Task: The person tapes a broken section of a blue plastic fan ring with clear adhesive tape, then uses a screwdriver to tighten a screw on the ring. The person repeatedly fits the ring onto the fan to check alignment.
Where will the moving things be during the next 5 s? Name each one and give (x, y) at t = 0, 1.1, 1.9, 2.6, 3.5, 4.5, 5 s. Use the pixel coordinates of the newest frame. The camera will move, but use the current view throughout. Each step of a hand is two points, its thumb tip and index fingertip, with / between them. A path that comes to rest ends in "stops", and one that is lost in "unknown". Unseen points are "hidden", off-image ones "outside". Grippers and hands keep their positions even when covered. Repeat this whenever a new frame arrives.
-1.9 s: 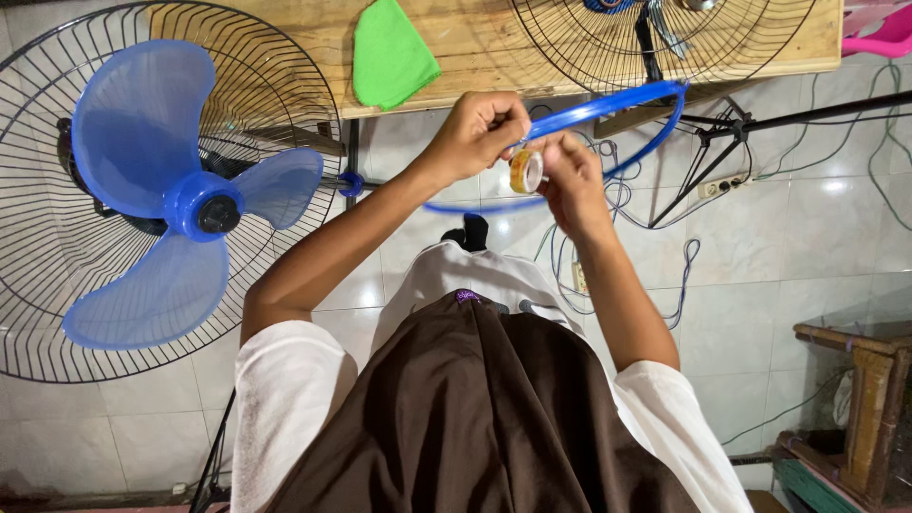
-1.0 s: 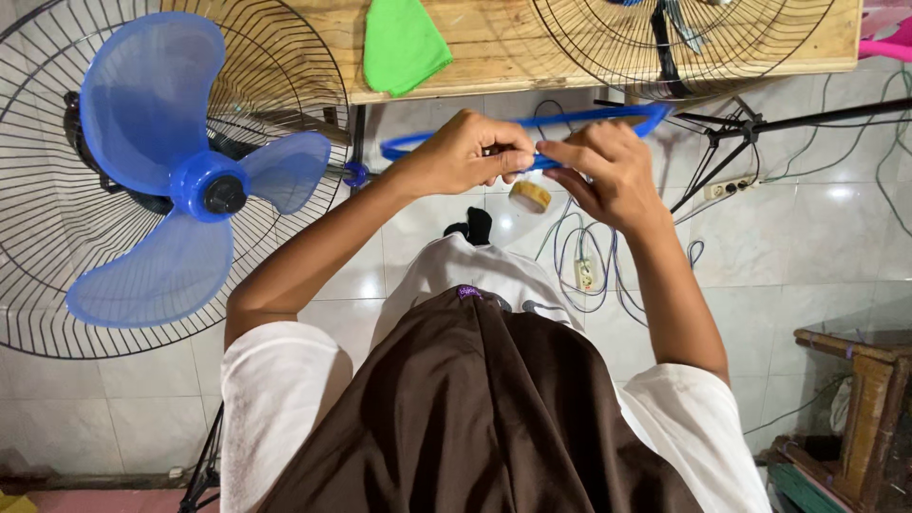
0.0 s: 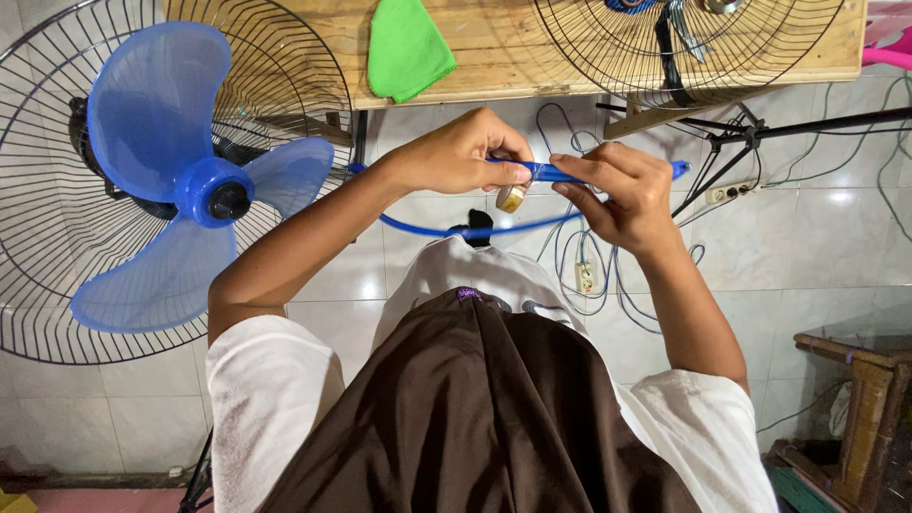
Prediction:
blue plastic fan ring: (520, 192) (532, 183) (499, 196) (509, 180) (529, 145) (529, 161) (541, 159)
clear tape roll with yellow core: (512, 195) (519, 189) (536, 148) (531, 192) (523, 173) (542, 178) (526, 173)
left hand: (529, 180)/(528, 185) (537, 174)/(526, 189) (533, 178)/(541, 134) (525, 175)/(540, 146) (516, 107)/(513, 96) (544, 154)/(534, 162) (538, 158)/(530, 164)
right hand: (553, 186)/(558, 159) (543, 188)/(551, 162) (554, 178)/(564, 171) (542, 176)/(551, 168) (564, 144)/(566, 133) (566, 153)/(571, 142) (552, 149)/(562, 139)

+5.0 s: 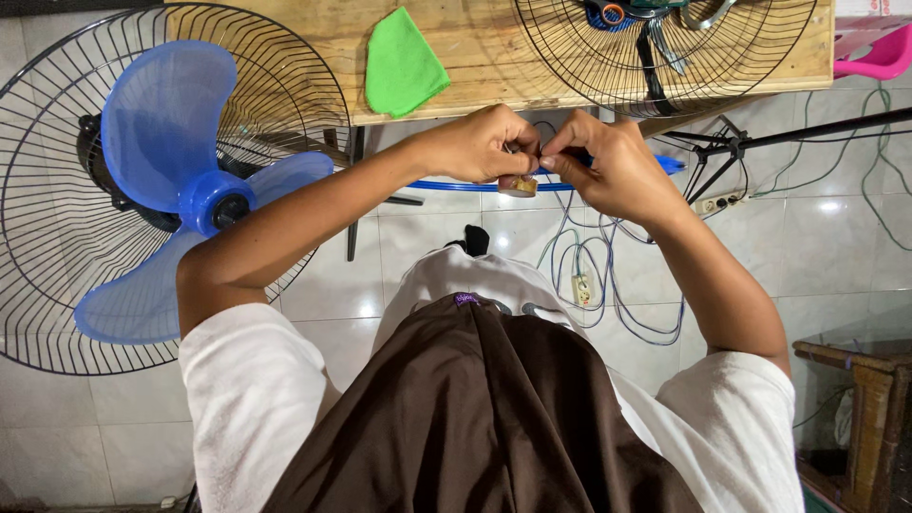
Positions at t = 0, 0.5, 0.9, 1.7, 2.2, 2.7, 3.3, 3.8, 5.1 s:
blue plastic fan ring: (534, 171) (522, 159) (544, 153) (600, 140) (568, 157) (592, 145) (604, 139) (569, 146) (647, 123)
clear tape roll with yellow core: (520, 185) (517, 165) (518, 165) (539, 173) (536, 188) (546, 182) (556, 165) (556, 141) (585, 183)
left hand: (531, 170)/(524, 176) (525, 142)/(519, 156) (521, 147)/(516, 160) (532, 153)/(550, 123) (548, 172)/(548, 144) (554, 165)/(556, 135) (489, 53)/(488, 46) (486, 59)/(500, 58) (568, 168)/(575, 168)
right hand: (544, 161)/(553, 152) (512, 198)/(559, 161) (601, 124)/(586, 122) (593, 130)/(589, 135) (579, 162)/(566, 170) (587, 155)/(575, 167) (595, 122)/(587, 141) (601, 98)/(588, 123) (615, 103)/(613, 126)

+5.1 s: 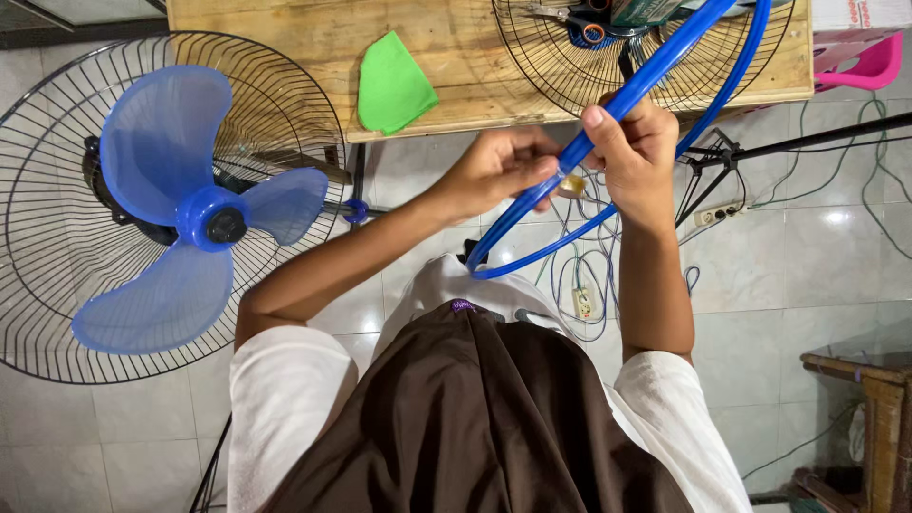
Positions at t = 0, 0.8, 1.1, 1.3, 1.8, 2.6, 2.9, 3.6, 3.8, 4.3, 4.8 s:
blue plastic fan ring: (624, 128) (632, 121) (632, 119) (631, 122) (603, 148) (605, 136) (609, 137) (602, 130) (601, 129) (619, 114) (645, 109)
clear tape roll with yellow core: (570, 185) (564, 173) (562, 169) (556, 161) (542, 180) (519, 142) (513, 136) (509, 130) (519, 128) (552, 136) (568, 172)
left hand: (552, 171)/(560, 172) (549, 179)/(556, 181) (549, 157)/(539, 174) (532, 141)/(528, 141) (527, 148)/(528, 145) (522, 148)/(533, 129) (500, 143)/(521, 131) (529, 125)/(519, 101) (533, 126)/(518, 99) (514, 175)/(515, 175) (547, 145)/(539, 145)
right hand: (594, 111)/(594, 132) (592, 114)/(585, 148) (586, 115)/(577, 143) (578, 113)/(572, 141) (551, 131)/(549, 148) (559, 120)/(558, 143) (564, 114)/(564, 137) (556, 109)/(556, 131) (551, 106)/(550, 131) (584, 89)/(576, 118) (599, 102)/(593, 131)

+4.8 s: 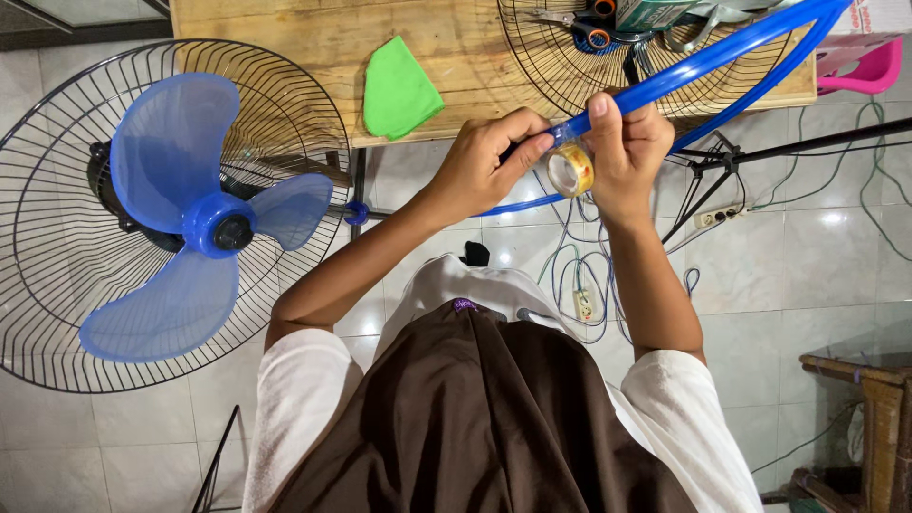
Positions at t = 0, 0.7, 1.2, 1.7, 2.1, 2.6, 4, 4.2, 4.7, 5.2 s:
blue plastic fan ring: (648, 107) (626, 124) (596, 117) (628, 111) (619, 123) (607, 138) (610, 126) (611, 126) (624, 123) (613, 128)
clear tape roll with yellow core: (570, 170) (547, 178) (528, 147) (544, 113) (521, 195) (527, 133) (528, 100) (527, 110) (552, 138) (554, 133)
left hand: (549, 142)/(541, 142) (555, 144)/(544, 151) (525, 117)/(526, 130) (524, 145)/(531, 160) (525, 160)/(528, 174) (505, 139)/(517, 100) (531, 100)/(517, 47) (533, 100)/(524, 68) (557, 182)/(545, 86) (535, 211)/(540, 205)
right hand: (601, 99)/(596, 128) (572, 114)/(569, 136) (522, 169)/(548, 148) (534, 138)/(554, 121) (562, 146)/(557, 125) (569, 119)/(565, 123) (590, 142)/(579, 140) (592, 145)/(580, 141) (595, 120)/(588, 124) (618, 119)/(607, 114)

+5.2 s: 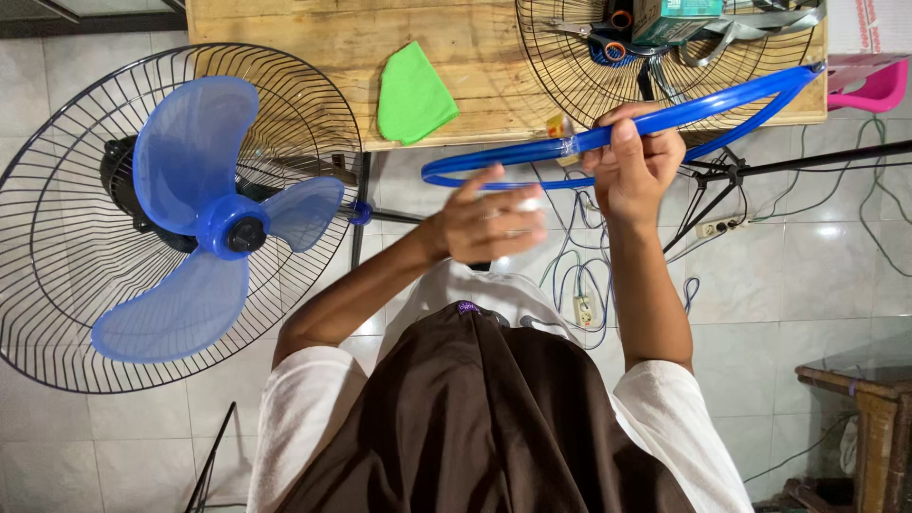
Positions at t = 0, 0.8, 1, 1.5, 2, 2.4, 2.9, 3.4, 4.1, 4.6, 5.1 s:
blue plastic fan ring: (621, 131) (640, 127) (642, 127) (622, 132) (576, 151) (615, 141) (609, 155) (588, 153) (601, 141) (639, 116) (599, 138)
clear tape roll with yellow core: (561, 135) (559, 171) (559, 174) (555, 161) (580, 177) (575, 173) (556, 120) (548, 146) (537, 157) (540, 177) hidden
left hand: (541, 213)/(546, 207) (561, 152)/(551, 150) (554, 142)/(549, 149) (555, 140)/(555, 141) (542, 125)/(544, 133) (542, 143)/(563, 135) (550, 162)/(561, 122) (549, 166)/(562, 131) (512, 155)/(552, 146) (543, 205)/(582, 202) (554, 258)/(577, 248)
right hand: (626, 122)/(615, 116) (597, 116)/(584, 123) (591, 115)/(576, 121) (581, 114)/(569, 106) (578, 172)/(603, 163) (560, 163)/(583, 158) (572, 156)/(563, 138) (590, 165)/(573, 148) (572, 171)/(565, 165) (565, 165)/(560, 146) (579, 153)/(565, 139)

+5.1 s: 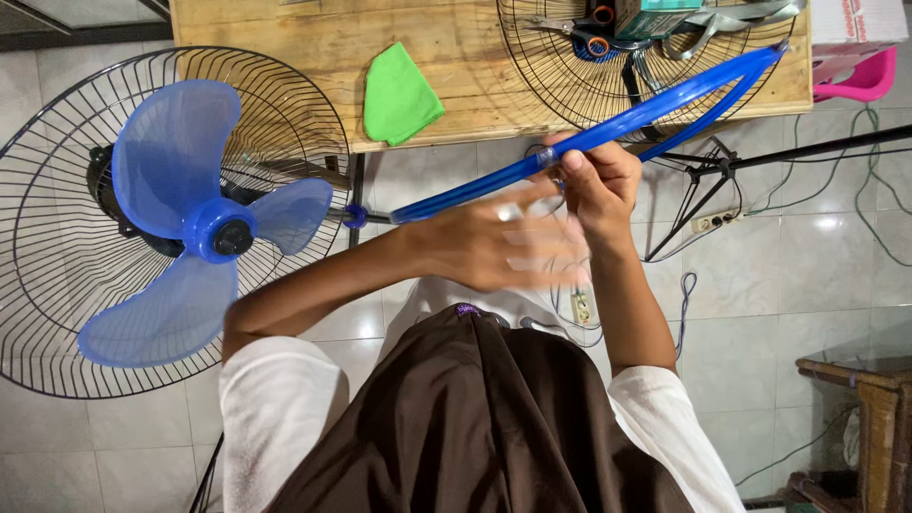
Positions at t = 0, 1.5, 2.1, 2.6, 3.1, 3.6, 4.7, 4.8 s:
blue plastic fan ring: (591, 137) (652, 124) (613, 230) (588, 209) (530, 149) (556, 189) (585, 231) (547, 240)
clear tape roll with yellow core: hidden (586, 181) (563, 172) (547, 145) (508, 96) (545, 157) (567, 142) (571, 124)
left hand: (548, 257)/(570, 247) (537, 172)/(536, 178) (531, 199)/(550, 143) (523, 186)/(542, 174) (488, 123)/(500, 119) (517, 155)/(544, 146) (525, 203)/(553, 161) (529, 203)/(544, 154)
right hand: (571, 152)/(557, 138) (541, 188)/(554, 160) (578, 169)/(577, 151) (555, 145)/(573, 122) (553, 149)/(548, 146) (532, 161)/(555, 142) (570, 154)/(580, 156) (563, 131)/(580, 140)

